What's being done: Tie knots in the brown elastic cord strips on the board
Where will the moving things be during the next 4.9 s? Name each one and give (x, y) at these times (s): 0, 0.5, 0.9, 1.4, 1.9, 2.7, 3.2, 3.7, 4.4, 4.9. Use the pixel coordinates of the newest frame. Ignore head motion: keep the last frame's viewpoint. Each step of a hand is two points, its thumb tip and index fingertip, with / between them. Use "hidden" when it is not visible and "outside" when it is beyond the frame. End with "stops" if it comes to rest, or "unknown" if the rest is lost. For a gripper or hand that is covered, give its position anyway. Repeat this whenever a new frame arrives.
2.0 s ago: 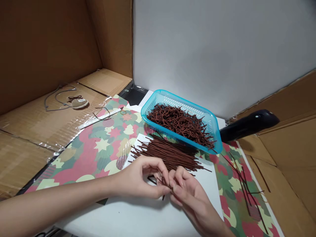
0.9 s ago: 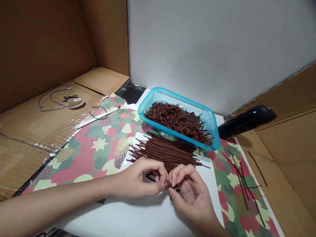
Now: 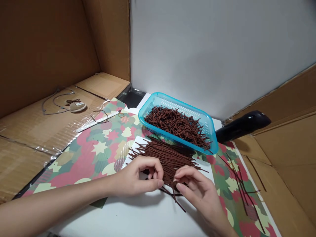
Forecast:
brown elastic cord strip: (173, 186) (172, 187) (172, 203) hidden hidden hidden hidden hidden hidden hidden
brown elastic cord strip: hidden hidden hidden hidden (168, 178) (172, 192) (179, 186) (183, 184) (174, 185) (177, 190)
left hand: (165, 183)/(159, 185) (166, 179)/(159, 183) (157, 153)/(155, 166) (161, 161)/(159, 173) (163, 179)/(164, 176) (166, 184)/(168, 189) (164, 179)/(164, 185) (162, 178)/(166, 177) (160, 172)/(156, 176) (170, 197)/(170, 196)
right hand: (178, 182)/(177, 179) (179, 185)/(179, 188) (180, 208)/(180, 212) (180, 181)/(175, 174) (177, 182)/(175, 185) (179, 196)/(179, 198) (196, 194)/(192, 195) (203, 190)/(197, 192) (186, 180)/(184, 187) (185, 180)/(182, 186)

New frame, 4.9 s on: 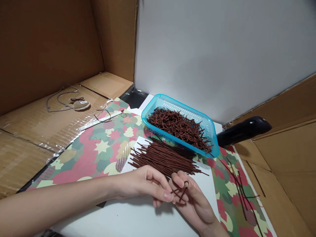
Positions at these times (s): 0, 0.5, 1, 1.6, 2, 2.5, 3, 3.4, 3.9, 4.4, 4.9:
brown elastic cord strip: (180, 192) (178, 189) (179, 189) (175, 186) (175, 188) (175, 188) (173, 187) (170, 182) (168, 184) stops
left hand: (173, 198)/(172, 197) (167, 176)/(167, 181) (169, 179)/(169, 183) (176, 184)/(173, 180) (175, 191)/(177, 186) (173, 183)/(167, 180) (166, 191)/(163, 193) (167, 184)/(161, 185) (167, 185)/(160, 174) (169, 188)/(161, 172) (172, 185)/(161, 174)
right hand: (187, 182)/(184, 188) (191, 184)/(188, 189) (190, 187)/(186, 192) (177, 194)/(181, 189) (175, 188)/(184, 187) (176, 184)/(178, 183) (177, 186)/(184, 181) (173, 186)/(183, 182) (173, 187)/(177, 193) (175, 191)/(175, 189) (176, 193)/(177, 191)

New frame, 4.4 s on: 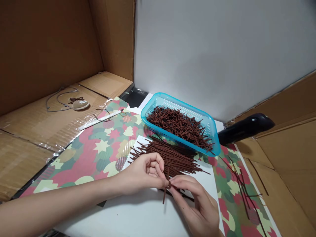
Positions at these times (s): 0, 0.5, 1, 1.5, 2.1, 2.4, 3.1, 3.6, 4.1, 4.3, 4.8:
brown elastic cord strip: (167, 184) (168, 184) (168, 186) (167, 190) (167, 209) (168, 211) (168, 195) (172, 185) (172, 177) (173, 181) (175, 180)
left hand: (169, 187)/(161, 171) (172, 184)/(161, 173) (171, 187)/(162, 176) (171, 191)/(163, 181) (165, 208)/(159, 210) (162, 209)/(156, 212) (169, 206)/(169, 196) (174, 195)/(170, 184) (173, 185)/(172, 172) (166, 160)/(165, 159) (169, 166)/(167, 167)
right hand: (175, 190)/(175, 188) (176, 192)/(177, 190) (177, 194)/(177, 195) (176, 195)/(175, 196) (177, 209)/(185, 216) (182, 212)/(190, 215) (177, 196)/(184, 199) (181, 180)/(174, 181) (176, 179)/(175, 180) (179, 177)/(178, 178) (181, 181)/(179, 182)

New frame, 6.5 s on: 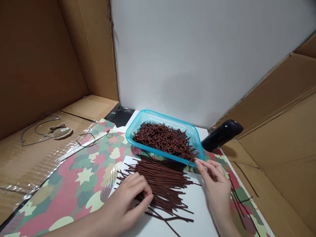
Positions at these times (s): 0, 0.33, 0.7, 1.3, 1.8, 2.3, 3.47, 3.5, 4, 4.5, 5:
brown elastic cord strip: hidden hidden hidden hidden (163, 202) (159, 197) (159, 201) (159, 202) (160, 208) (160, 204) (159, 200)
left hand: (149, 196)/(149, 203) (149, 197)/(151, 200) (151, 198)/(153, 204) (153, 189)/(153, 194) (155, 200)/(156, 209) (146, 183)/(147, 189) (147, 187)/(148, 193) (146, 187)/(147, 193) (157, 203)/(160, 206) (157, 207)/(158, 199) (158, 202)/(157, 202)
right hand: (199, 164)/(197, 161) (200, 161)/(198, 158) (200, 158)/(197, 155) (171, 190)/(166, 190) (175, 194)/(172, 204) (175, 197)/(174, 204) (180, 218)/(181, 214) (178, 220)/(179, 215) (161, 215)/(163, 213) (159, 214)/(164, 207) (158, 207)/(162, 207)

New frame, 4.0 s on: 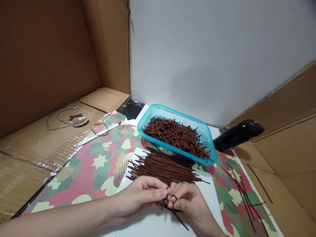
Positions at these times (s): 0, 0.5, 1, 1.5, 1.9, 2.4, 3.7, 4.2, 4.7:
brown elastic cord strip: (170, 196) (170, 193) (168, 189) (167, 188) (171, 198) (166, 193) (164, 201) (163, 203) (167, 194)
left hand: (168, 191)/(170, 195) (168, 195)/(168, 189) (169, 191)/(167, 191) (167, 187)/(167, 191) (167, 201)/(169, 204) (165, 195)/(158, 194) (165, 221)/(166, 200) (164, 214)/(162, 202) (170, 204)/(165, 191)
right hand: (171, 203)/(173, 201) (169, 202)/(174, 197) (167, 196)/(172, 196) (168, 193)/(171, 195) (173, 193)/(175, 196) (172, 195)/(174, 191) (175, 198)/(180, 199) (172, 202)/(177, 203) (176, 189)/(170, 189)

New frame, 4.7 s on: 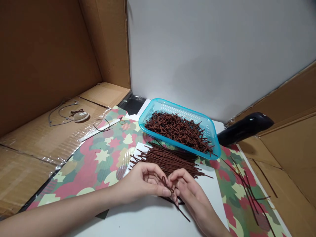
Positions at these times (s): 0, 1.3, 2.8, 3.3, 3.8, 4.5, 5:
left hand: (171, 198)/(167, 185) (171, 199)/(166, 191) (167, 174)/(162, 180) (167, 179)/(164, 184) (164, 182)/(164, 185) (166, 181)/(166, 184) (164, 177)/(163, 180)
right hand: (178, 183)/(172, 183) (171, 184)/(172, 189) (176, 190)/(177, 196) (194, 171)/(191, 168) (180, 182)/(179, 187) (176, 184)/(171, 183) (184, 180)/(179, 180)

